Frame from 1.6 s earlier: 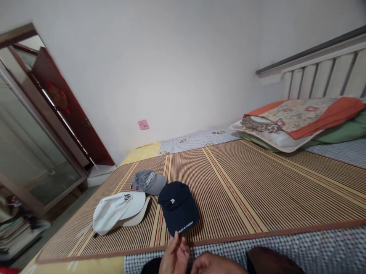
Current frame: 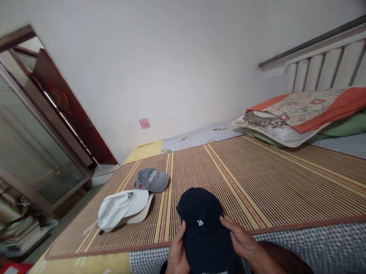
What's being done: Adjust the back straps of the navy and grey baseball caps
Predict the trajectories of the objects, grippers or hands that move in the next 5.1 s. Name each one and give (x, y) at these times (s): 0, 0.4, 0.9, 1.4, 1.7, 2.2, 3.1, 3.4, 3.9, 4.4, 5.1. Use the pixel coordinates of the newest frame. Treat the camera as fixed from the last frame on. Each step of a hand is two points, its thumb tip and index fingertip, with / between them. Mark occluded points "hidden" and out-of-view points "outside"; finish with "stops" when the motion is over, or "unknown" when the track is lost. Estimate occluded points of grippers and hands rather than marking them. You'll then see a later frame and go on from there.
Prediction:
navy baseball cap: (204, 228) (203, 199) (199, 198) (201, 203) (203, 203) (205, 203) (203, 201) (204, 203) (205, 205) (205, 207) (204, 208)
left hand: (188, 222)/(199, 220) (189, 191)/(196, 187) (182, 184)/(186, 180) (186, 189)/(188, 186) (189, 190)/(190, 186) (188, 191)/(192, 187) (189, 191)/(196, 190) (188, 191)/(196, 190) (186, 188)/(195, 186) (185, 188)/(192, 185) (189, 190)/(193, 188)
right hand: (219, 217)/(213, 215) (212, 185)/(204, 188) (208, 180)/(203, 180) (206, 178)/(201, 181) (206, 179)/(200, 182) (209, 178)/(202, 179) (207, 180)/(197, 185) (210, 180)/(200, 181) (210, 178)/(200, 180) (213, 180)/(204, 178) (210, 180)/(205, 180)

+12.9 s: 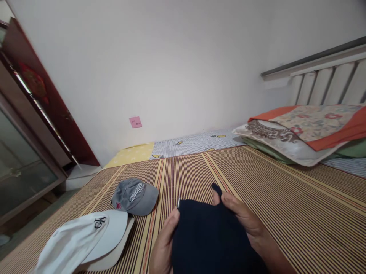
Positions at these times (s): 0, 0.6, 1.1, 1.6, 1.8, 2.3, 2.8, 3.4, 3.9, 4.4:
navy baseball cap: (213, 240) (214, 237) (206, 240) (209, 241) (209, 240) (205, 244) (209, 250) (199, 260) (199, 258) (204, 256)
left hand: (179, 206)/(184, 199) (174, 210)/(174, 205) (172, 214)/(172, 206) (176, 211)/(177, 208) (175, 210)/(177, 206) (173, 210)/(175, 209) (174, 212)/(175, 212) (175, 207)/(191, 211) (179, 213)/(177, 221) (168, 210)/(167, 225)
right hand: (219, 194)/(216, 199) (234, 186)/(227, 188) (220, 196)/(208, 185) (224, 187)/(217, 181) (223, 184)/(217, 181) (223, 190)/(214, 180) (223, 193)/(217, 193) (210, 228)/(211, 236) (214, 233)/(211, 237) (226, 223)/(207, 202)

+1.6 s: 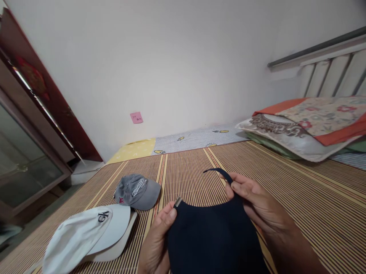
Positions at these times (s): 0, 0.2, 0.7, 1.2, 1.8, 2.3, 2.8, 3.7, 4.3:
navy baseball cap: (213, 238) (212, 237) (209, 242) (213, 248) (202, 258) (203, 257) (208, 255) (206, 254) (213, 244)
left hand: (178, 207)/(179, 204) (177, 206)/(179, 201) (175, 206)/(177, 205) (176, 208)/(177, 209) (178, 204)/(194, 207) (182, 210)/(179, 217) (171, 206)/(169, 221) (169, 206)/(167, 220) (170, 210)/(171, 222)
right hand: (229, 184)/(221, 177) (228, 181)/(221, 177) (228, 187)/(218, 176) (228, 190)/(222, 189) (215, 226)/(215, 234) (219, 232)/(216, 235) (232, 222)/(211, 200) (241, 232)/(212, 203) (223, 197)/(212, 190)

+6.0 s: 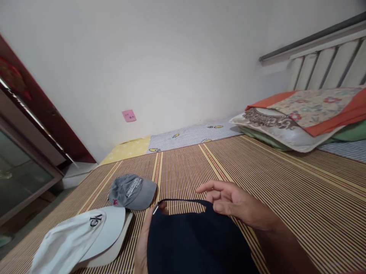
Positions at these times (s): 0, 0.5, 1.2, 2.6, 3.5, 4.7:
navy baseball cap: (198, 244) (211, 250) (208, 258) (204, 248) (202, 251) (201, 255)
left hand: (161, 202)/(162, 204) (170, 205)/(167, 220) (191, 210)/(187, 226) (170, 214)/(172, 222) (166, 206)/(165, 218) (174, 218)/(179, 219)
right hand: (212, 207)/(197, 194) (200, 199)/(193, 191) (197, 198)/(186, 195) (210, 186)/(202, 180) (210, 185)/(204, 180) (202, 202)/(195, 201)

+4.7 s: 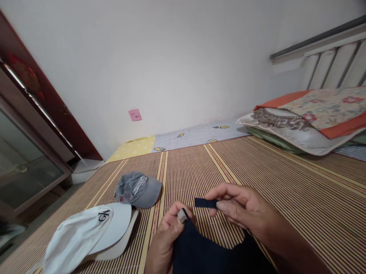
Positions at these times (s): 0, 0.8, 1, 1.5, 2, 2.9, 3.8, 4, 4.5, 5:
navy baseball cap: (213, 256) (213, 258) (213, 260) (212, 260) (211, 255) (209, 258) (210, 260) (211, 261) (212, 264) (213, 266)
left hand: (183, 217)/(188, 218) (191, 219)/(193, 222) (193, 219)/(196, 223) (182, 215)/(189, 220) (180, 215)/(185, 221) (187, 214)/(189, 213) (188, 217)/(192, 227) (191, 214)/(194, 227) (195, 213)/(192, 234) (192, 213)/(188, 218)
right hand: (213, 202)/(205, 200) (212, 209)/(205, 210) (213, 209)/(206, 210) (212, 198)/(205, 196) (208, 204)/(201, 203) (203, 208)/(196, 206) (209, 220)/(201, 219) (209, 222)/(203, 223) (207, 222)/(203, 223) (205, 208)/(198, 208)

